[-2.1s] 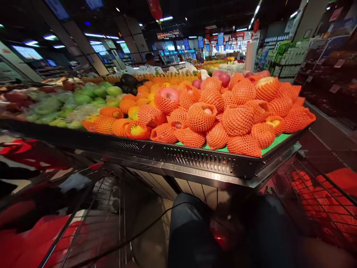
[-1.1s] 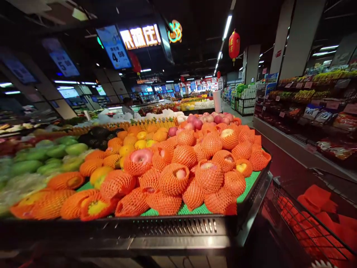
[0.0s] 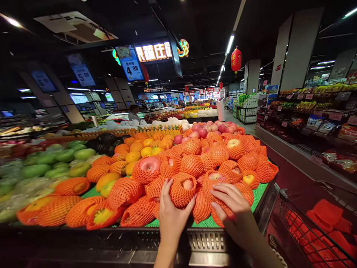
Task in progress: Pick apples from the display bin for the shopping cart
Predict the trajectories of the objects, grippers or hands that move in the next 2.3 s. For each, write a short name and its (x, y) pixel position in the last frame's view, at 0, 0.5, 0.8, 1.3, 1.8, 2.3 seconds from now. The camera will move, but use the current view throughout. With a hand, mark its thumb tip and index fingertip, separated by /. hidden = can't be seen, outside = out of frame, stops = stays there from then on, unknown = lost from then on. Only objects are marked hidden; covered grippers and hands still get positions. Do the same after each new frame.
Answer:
red apple: (184, 190) (183, 197) (184, 195) (184, 195) (183, 192) (188, 213)
orange foam net sleeve: (182, 192) (181, 198) (182, 196) (182, 196) (181, 194) (185, 214)
left hand: (192, 193)/(171, 179) (189, 200)/(169, 187) (188, 200)/(170, 186) (188, 201)/(171, 187) (193, 196)/(170, 182) (195, 214)/(169, 206)
right hand: (215, 201)/(209, 193) (221, 202)/(217, 189) (213, 202)/(218, 180) (212, 203)/(217, 181) (214, 201)/(218, 181) (243, 234)/(238, 232)

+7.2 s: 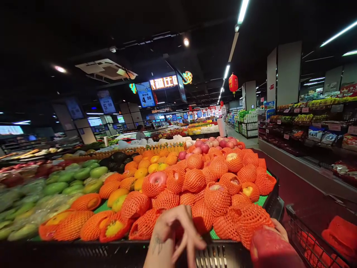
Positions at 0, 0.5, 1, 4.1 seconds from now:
red apple: hidden hidden (251, 247) (185, 203)

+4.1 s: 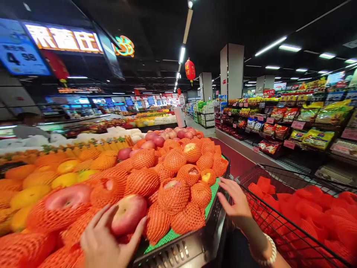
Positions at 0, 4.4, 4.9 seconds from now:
right hand: (220, 192)/(216, 182) (191, 171)/(188, 172) (191, 183)/(188, 170)

